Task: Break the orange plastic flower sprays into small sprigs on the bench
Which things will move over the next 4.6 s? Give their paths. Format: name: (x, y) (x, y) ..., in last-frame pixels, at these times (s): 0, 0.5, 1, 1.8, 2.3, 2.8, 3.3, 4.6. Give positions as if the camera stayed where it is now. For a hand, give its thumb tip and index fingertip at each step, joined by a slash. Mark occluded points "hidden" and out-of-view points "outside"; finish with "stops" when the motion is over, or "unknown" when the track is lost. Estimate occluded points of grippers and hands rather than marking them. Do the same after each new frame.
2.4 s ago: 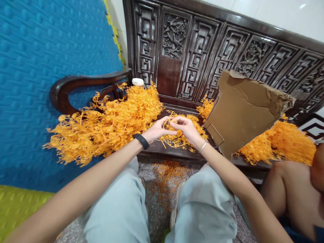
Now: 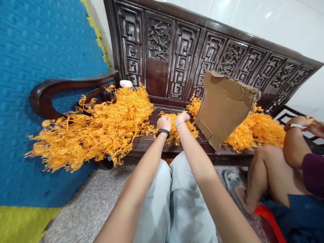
orange plastic spray stem, mostly stripped: (163, 115) (175, 128) (163, 115) (159, 152) (165, 155) hidden hidden hidden
left hand: (172, 118)/(170, 122) (182, 121)/(184, 123) (166, 109)/(172, 105) (148, 116)/(155, 116) (101, 117)/(103, 125) (141, 171)/(135, 175) (138, 139)/(133, 130) (110, 140)/(119, 124)
right hand: (184, 107)/(181, 109) (189, 114)/(188, 113) (186, 109)/(184, 111) (170, 118)/(171, 121) (177, 130)/(178, 131) (174, 149)/(173, 148) (134, 125)/(129, 116) (101, 31)/(97, 15)

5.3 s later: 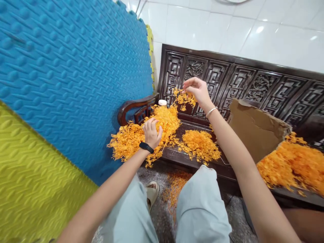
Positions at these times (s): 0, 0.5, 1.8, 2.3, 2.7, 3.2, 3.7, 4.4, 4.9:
orange plastic flower spray: (184, 99) (181, 151) (177, 154) (184, 157) (188, 156) (182, 150) (185, 155) (189, 157) (193, 155)
left hand: (160, 127)/(159, 122) (188, 144)/(186, 132) (184, 152)/(182, 150) (195, 139)/(189, 143) (199, 139)/(196, 139) (193, 137)/(192, 136) (192, 137)/(191, 135) (189, 129)/(184, 137) (193, 133)/(188, 144)
right hand: (187, 90)/(185, 85) (193, 135)/(192, 132) (191, 146)/(190, 141) (203, 135)/(203, 131) (200, 136)/(200, 132) (193, 138)/(193, 135) (194, 138)/(196, 138) (196, 139)/(197, 141) (202, 141)/(203, 142)

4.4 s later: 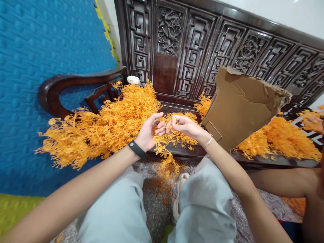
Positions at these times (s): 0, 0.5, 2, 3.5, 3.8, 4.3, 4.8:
orange plastic flower spray: (165, 153) (170, 150) (154, 149) (164, 158) (157, 154) (151, 154) (156, 148)
left hand: (163, 112)/(156, 125) (169, 117)/(160, 135) (166, 123)/(170, 127) (174, 127)/(166, 140) (157, 114)/(146, 131) (162, 122)/(165, 129) (165, 122)/(170, 121)
right hand: (172, 127)/(176, 128) (181, 129)/(183, 129) (185, 120)/(188, 112) (176, 131)/(179, 137) (186, 114)/(186, 120) (189, 118)/(190, 114) (172, 122)/(172, 132)

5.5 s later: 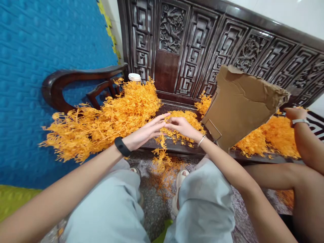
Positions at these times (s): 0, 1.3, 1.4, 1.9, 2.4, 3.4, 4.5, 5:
orange plastic flower spray: (161, 148) (163, 146) (159, 148) (162, 150) (162, 164) (170, 144) (165, 144) (161, 145)
left hand: (166, 123)/(172, 115) (165, 111)/(166, 122) (162, 107)/(163, 125) (164, 113)/(146, 129) (162, 114)/(140, 136) (172, 130)/(177, 118) (165, 121)/(166, 110) (161, 118)/(160, 110)
right hand: (163, 125)/(170, 129) (171, 123)/(173, 124) (171, 124)/(174, 125) (168, 129)/(171, 130) (180, 145)/(177, 142) (188, 115)/(188, 107) (173, 126)/(167, 112) (159, 126)/(160, 123)

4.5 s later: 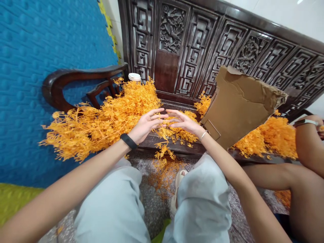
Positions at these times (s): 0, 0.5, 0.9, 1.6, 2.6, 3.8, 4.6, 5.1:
orange plastic flower spray: (164, 144) (160, 145) (158, 141) (164, 141) (153, 145) (168, 146) (168, 145) (161, 145)
left hand: (164, 121)/(165, 110) (160, 118)/(159, 111) (159, 120)/(158, 113) (164, 116)/(160, 109) (157, 114)/(150, 121) (168, 127)/(174, 119) (158, 117)/(167, 112) (166, 121)/(168, 120)
right hand: (172, 127)/(166, 112) (159, 126)/(160, 123) (160, 123)/(163, 122) (168, 118)/(169, 117) (164, 128)/(166, 130) (187, 116)/(186, 114) (160, 131)/(162, 124) (168, 119)/(170, 120)

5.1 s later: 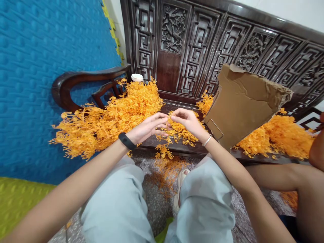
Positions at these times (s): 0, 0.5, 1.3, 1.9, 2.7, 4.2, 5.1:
orange plastic flower spray: (164, 143) (157, 153) (155, 146) (149, 142) (135, 165) (134, 167) (143, 162)
left hand: (168, 119)/(170, 119) (173, 131)/(167, 133) (163, 114)/(155, 130) (161, 121)/(152, 133) (155, 163)/(141, 166) (155, 162)/(141, 163) (161, 158)/(149, 159)
right hand: (170, 118)/(172, 119) (165, 128)/(169, 126) (168, 123)/(169, 123) (187, 116)/(188, 115) (164, 135)/(161, 131) (160, 135)/(157, 130) (175, 131)/(168, 130)

